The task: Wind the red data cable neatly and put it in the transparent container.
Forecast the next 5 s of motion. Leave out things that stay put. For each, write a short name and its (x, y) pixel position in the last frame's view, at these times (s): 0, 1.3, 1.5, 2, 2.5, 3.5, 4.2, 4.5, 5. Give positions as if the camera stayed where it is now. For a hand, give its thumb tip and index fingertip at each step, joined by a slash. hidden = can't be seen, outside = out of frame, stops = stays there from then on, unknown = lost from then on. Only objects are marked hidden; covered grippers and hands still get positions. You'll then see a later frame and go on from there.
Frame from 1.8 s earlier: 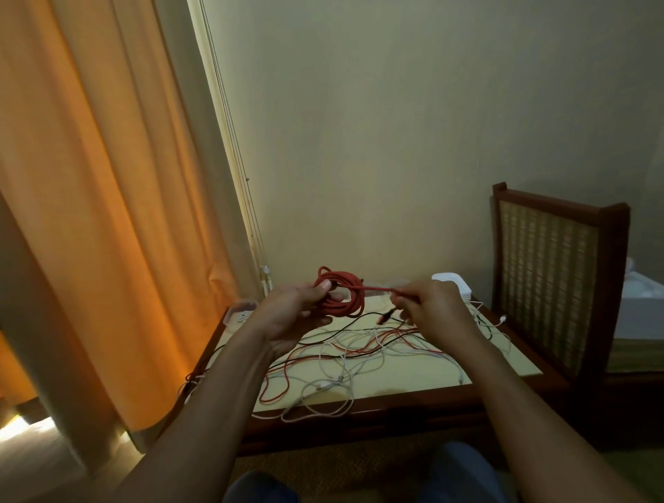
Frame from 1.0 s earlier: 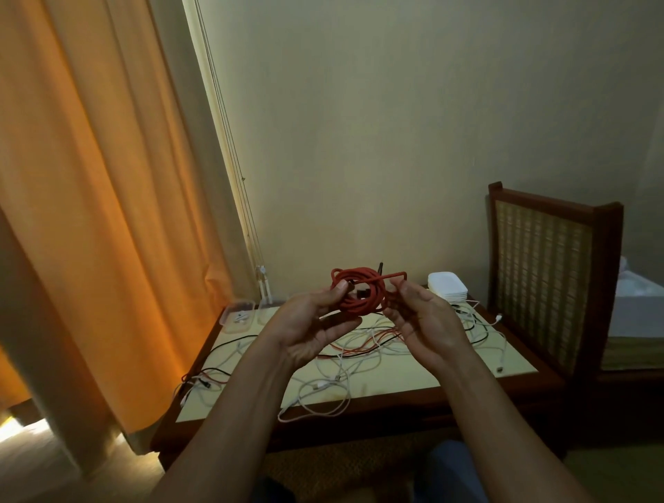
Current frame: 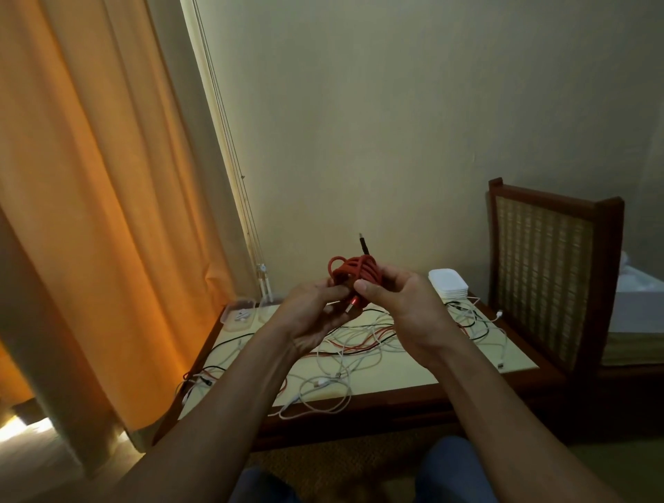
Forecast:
red data cable: (355, 273) (338, 271) (331, 272) (340, 284) (340, 302) (272, 306) (235, 300) (234, 307) (234, 319)
left hand: (353, 293)/(361, 281) (331, 291)/(339, 279) (324, 289)/(332, 278) (335, 284)/(339, 291) (339, 310)/(345, 307) (262, 307)/(262, 304) (228, 301)/(226, 302) (228, 311)/(225, 312) (228, 314)/(231, 307)
right hand: (357, 286)/(350, 267) (381, 269)/(369, 273) (400, 261)/(387, 261) (368, 293)/(374, 304) (401, 293)/(381, 289) (290, 305)/(285, 301) (245, 296)/(243, 293) (245, 300)/(240, 298) (242, 311)/(242, 311)

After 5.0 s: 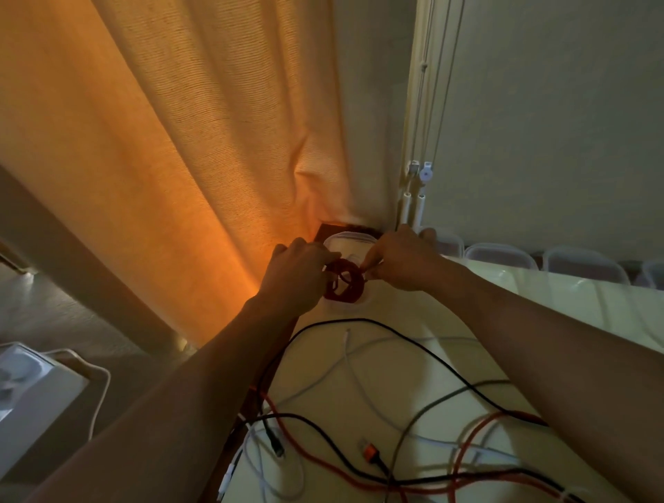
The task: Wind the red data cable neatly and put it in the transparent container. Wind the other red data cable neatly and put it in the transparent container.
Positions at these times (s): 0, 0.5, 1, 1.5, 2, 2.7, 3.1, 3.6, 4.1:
red data cable: (343, 281) (344, 288) (364, 279) (363, 278) (373, 282) stops
red data cable: (456, 475) (456, 475) (456, 475) (456, 475) (456, 475) (617, 495) outside outside outside
left hand: (332, 270)/(338, 250) (335, 277)/(336, 267) (355, 295)/(354, 265) (345, 274)/(356, 263) (352, 312)/(355, 309) outside/(394, 494) outside (478, 484)/(508, 498) unknown
right hand: (362, 271)/(360, 267) (358, 272)/(362, 268) (371, 266)/(378, 246) (378, 273)/(373, 266) (415, 316)/(408, 306) outside outside outside unknown

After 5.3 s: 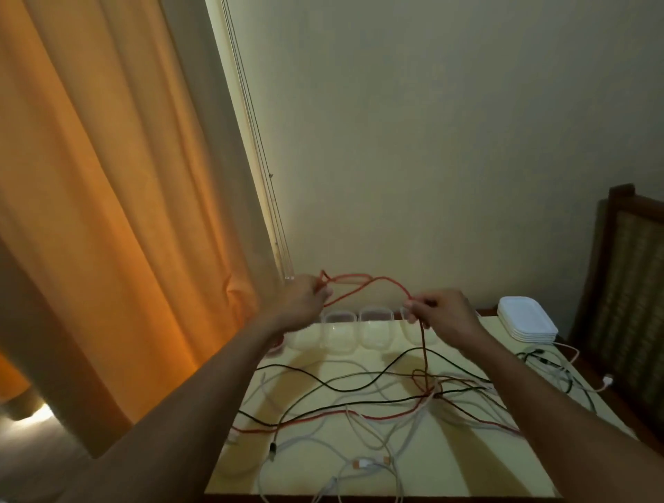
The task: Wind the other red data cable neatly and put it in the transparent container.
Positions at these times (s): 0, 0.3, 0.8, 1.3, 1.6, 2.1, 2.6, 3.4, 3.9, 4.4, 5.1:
red data cable: (415, 316) (395, 284) (389, 280) (385, 226) (364, 228) (331, 211) (363, 257) (322, 206) (335, 237) (349, 209) (339, 223)
left hand: (330, 285)/(331, 299) (368, 261)/(375, 274) (382, 256)/(385, 262) (341, 233)/(338, 232) (361, 217)/(367, 229) (321, 194)/(333, 198) (359, 245)/(362, 251) (319, 196)/(329, 203) (331, 228)/(331, 242) (344, 204)/(351, 215) (336, 215)/(338, 224)
right hand: (406, 304)/(407, 318) (373, 276)/(377, 284) (383, 282)/(386, 294) (409, 244)/(407, 250) (371, 222)/(367, 220) (386, 265)/(380, 261) (397, 216)/(396, 211) (418, 272)/(422, 282) (418, 185)/(418, 188) (374, 247)/(371, 236) (419, 178)/(415, 175)

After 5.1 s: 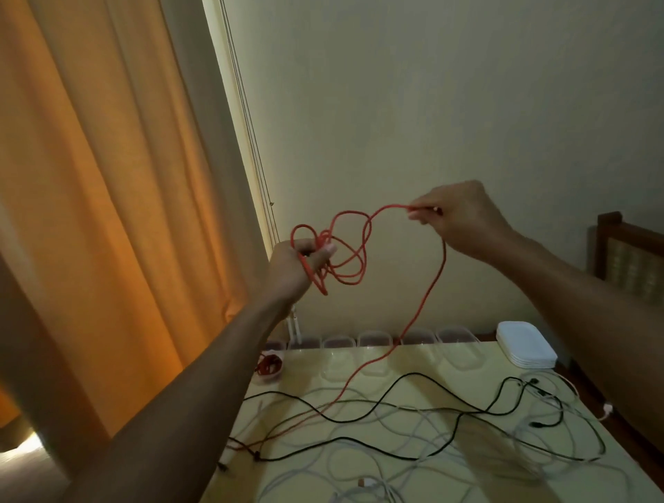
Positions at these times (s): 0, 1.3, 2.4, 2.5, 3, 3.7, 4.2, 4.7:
red data cable: (336, 252) (321, 262) (328, 254) (316, 247) (321, 259) (360, 266) (319, 285) (348, 323)
left hand: (333, 245)/(335, 253) (322, 252)/(322, 269) (310, 237)/(319, 243) (292, 232)/(300, 236) (312, 240)/(316, 254) (355, 244)/(360, 260) (315, 263)/(312, 284) (350, 301)/(346, 319)
right hand: (411, 211)/(408, 208) (455, 247)/(452, 251) (406, 300)/(403, 294) (418, 301)/(416, 299) (459, 220)/(459, 221) (394, 283)/(388, 280) (446, 304)/(442, 305) (467, 326)/(463, 331)

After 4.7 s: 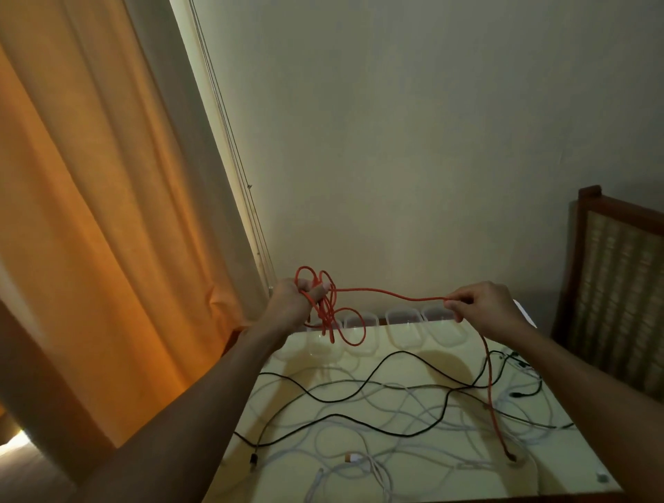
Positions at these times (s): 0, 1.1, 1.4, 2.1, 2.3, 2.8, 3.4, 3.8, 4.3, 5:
red data cable: (328, 305) (356, 389) (340, 400) outside outside outside outside outside outside outside
left hand: (329, 283)/(325, 301) (355, 260)/(358, 251) (338, 261)/(343, 248) (343, 424)/(363, 429) (327, 450)/(365, 437) (246, 438)/(297, 387) outside outside outside outside
right hand: (447, 303)/(444, 308) (361, 289)/(353, 283) (349, 286)/(347, 280) (373, 333)/(353, 313) (364, 393)/(336, 398) outside outside outside outside outside

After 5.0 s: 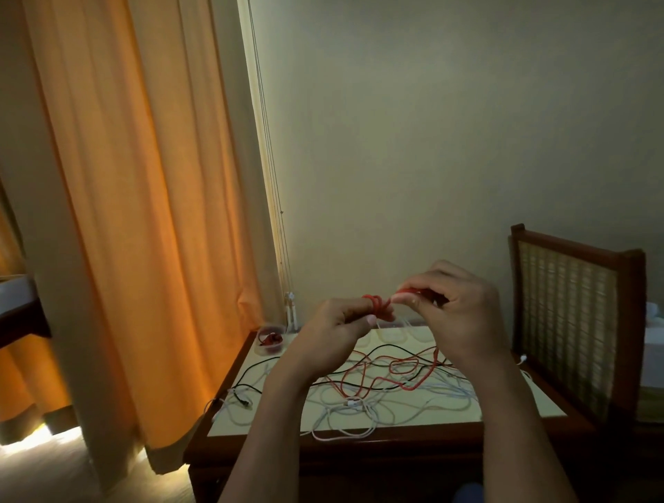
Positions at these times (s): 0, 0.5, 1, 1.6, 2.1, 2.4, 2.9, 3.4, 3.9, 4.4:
red data cable: (380, 307) (373, 288) (347, 264) (374, 302) (367, 305) (363, 291) (343, 263) (356, 288) (367, 306) (341, 263)
left hand: (371, 314)/(391, 308) (367, 297)/(393, 292) (344, 262)/(353, 236) (365, 310)/(396, 304) (350, 316)/(386, 303) (345, 306)/(388, 288) (339, 288)/(355, 242) (335, 312)/(369, 284) (350, 328)/(388, 310) (340, 293)/(363, 247)
right hand: (394, 300)/(397, 293) (382, 267)/(376, 263) (385, 309)/(378, 304) (387, 309)/(388, 304) (367, 279)/(368, 268) (376, 274)/(367, 269) (374, 306)/(368, 303) (382, 288)/(383, 284) (374, 246)/(375, 236) (378, 291)/(371, 283)

